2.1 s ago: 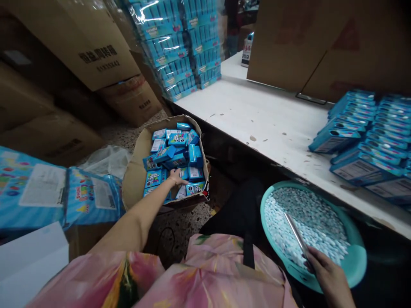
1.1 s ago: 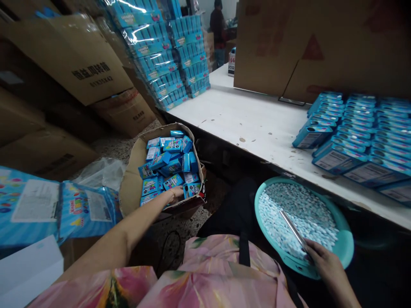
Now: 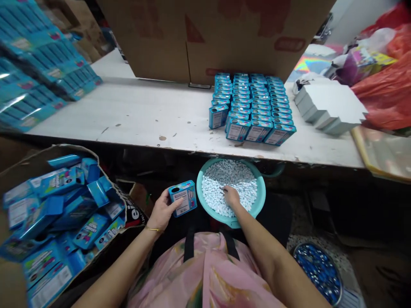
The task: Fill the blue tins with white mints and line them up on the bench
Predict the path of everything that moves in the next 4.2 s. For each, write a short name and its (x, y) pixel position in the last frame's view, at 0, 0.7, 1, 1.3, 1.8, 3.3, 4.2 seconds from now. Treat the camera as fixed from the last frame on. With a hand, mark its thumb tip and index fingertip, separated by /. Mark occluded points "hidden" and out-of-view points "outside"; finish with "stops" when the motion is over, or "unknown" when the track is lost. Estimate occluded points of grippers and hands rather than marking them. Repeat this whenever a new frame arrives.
metal scoop: (223, 189) (235, 182) (232, 184) (243, 182) (225, 190) (223, 192) (228, 184)
blue mint tin: (182, 198) (216, 183) (218, 184) (216, 181) (200, 176) (202, 178) (216, 183)
left hand: (181, 198)/(177, 187) (218, 189)/(220, 177) (218, 191)/(220, 178) (215, 188)/(214, 177) (202, 182)/(198, 172) (203, 184)/(199, 174) (214, 191)/(216, 179)
right hand: (226, 192)/(223, 190) (253, 183)/(246, 184) (245, 181)/(241, 184) (259, 184)/(254, 186) (227, 192)/(223, 190) (227, 194)/(222, 192) (241, 182)/(238, 185)

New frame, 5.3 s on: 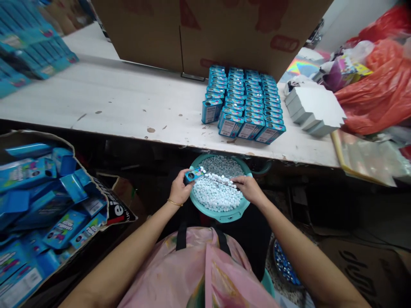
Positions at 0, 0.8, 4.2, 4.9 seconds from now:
metal scoop: (221, 181) (236, 178) (213, 193) (227, 180)
blue mint tin: (193, 175) (205, 183) (209, 116) (209, 116)
blue mint tin: hidden hidden (158, 250) (205, 178)
left hand: (194, 182)/(192, 171) (195, 189)/(202, 176) (144, 278)/(170, 236) (207, 186)/(207, 175)
right hand: (234, 184)/(227, 181) (254, 180)/(246, 179) (214, 192)/(212, 195) (243, 182)/(235, 183)

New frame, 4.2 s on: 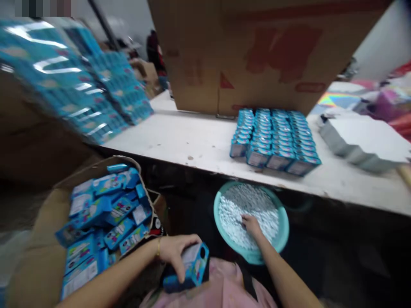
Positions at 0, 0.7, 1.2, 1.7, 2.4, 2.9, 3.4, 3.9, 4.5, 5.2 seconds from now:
metal scoop: (242, 222) (258, 210) (255, 207) (244, 216) (251, 208) (260, 209) (242, 214) (252, 208) (258, 210) (245, 212)
blue mint tin: (191, 265) (235, 205) (236, 206) (220, 199) (232, 204) (234, 204) (222, 199) (231, 205) (234, 205) (220, 196)
left hand: (180, 288)/(202, 255) (237, 213)/(237, 201) (237, 213)/(237, 202) (222, 204)/(217, 195) (233, 211)/(234, 199) (232, 210)/(232, 199) (223, 204)/(219, 194) (232, 210)/(232, 199) (232, 211)/(231, 200) (221, 202)/(216, 193)
right hand: (244, 222)/(241, 225) (276, 215)/(267, 215) (275, 210)/(269, 211) (248, 220)/(242, 215) (273, 214)/(264, 216) (281, 215)/(274, 215) (246, 218)/(241, 213) (271, 215)/(261, 212) (282, 218)/(271, 216) (253, 217)/(249, 214)

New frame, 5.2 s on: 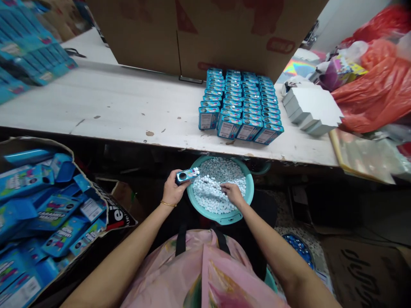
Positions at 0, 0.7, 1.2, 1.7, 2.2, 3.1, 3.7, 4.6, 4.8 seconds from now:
metal scoop: (215, 185) (217, 182) (236, 179) (233, 171) (230, 183) (216, 201) (226, 198) (211, 189) (209, 187)
blue mint tin: (187, 175) (205, 184) (211, 182) (201, 162) (208, 121) (208, 125) stops
blue mint tin: hidden hidden hidden hidden hidden (80, 254) (96, 231) (155, 241) (163, 225)
left hand: (190, 182)/(183, 173) (205, 189)/(204, 178) (214, 188)/(208, 177) (201, 169)/(196, 158) (205, 132)/(195, 114) (94, 248)/(84, 242) (85, 235)/(89, 206) (151, 262)/(161, 231) (159, 240)/(165, 216)
right hand: (223, 188)/(219, 186) (230, 182)/(227, 185) (256, 183)/(247, 178) (253, 177)/(243, 171) (244, 189)/(238, 185) (226, 204)/(224, 202) (236, 201)/(233, 197) (215, 192)/(211, 190) (216, 190)/(213, 188)

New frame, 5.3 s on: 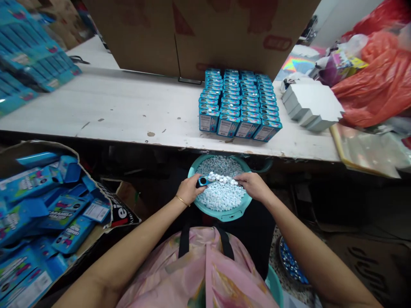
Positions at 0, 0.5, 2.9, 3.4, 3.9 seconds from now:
blue mint tin: (204, 181) (206, 182) (183, 181) (205, 182) (203, 183)
left hand: (205, 187)/(203, 178) (208, 189)/(207, 179) (186, 188)/(183, 181) (204, 192)/(203, 179) (203, 191)/(202, 179)

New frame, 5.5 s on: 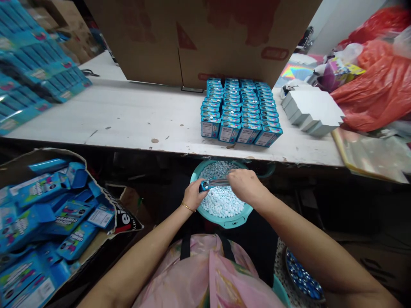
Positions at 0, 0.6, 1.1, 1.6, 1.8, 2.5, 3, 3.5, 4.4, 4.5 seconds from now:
metal scoop: (220, 182) (220, 183) (221, 183) (222, 183) (237, 178) (242, 188) (237, 190) (230, 196) (224, 207) (226, 205)
blue mint tin: (204, 186) (189, 181) (202, 185) (206, 187) (201, 178) (204, 140) (206, 132) (209, 134) stops
blue mint tin: hidden hidden hidden hidden hidden hidden hidden hidden (57, 246) (41, 246)
left hand: (207, 191)/(206, 181) (191, 186)/(187, 178) (204, 190)/(203, 180) (205, 192)/(204, 182) (200, 184)/(199, 173) (204, 144)/(202, 134) (208, 136)/(195, 116) (170, 139)/(155, 128) (71, 255)/(59, 232) (55, 262)/(44, 233)

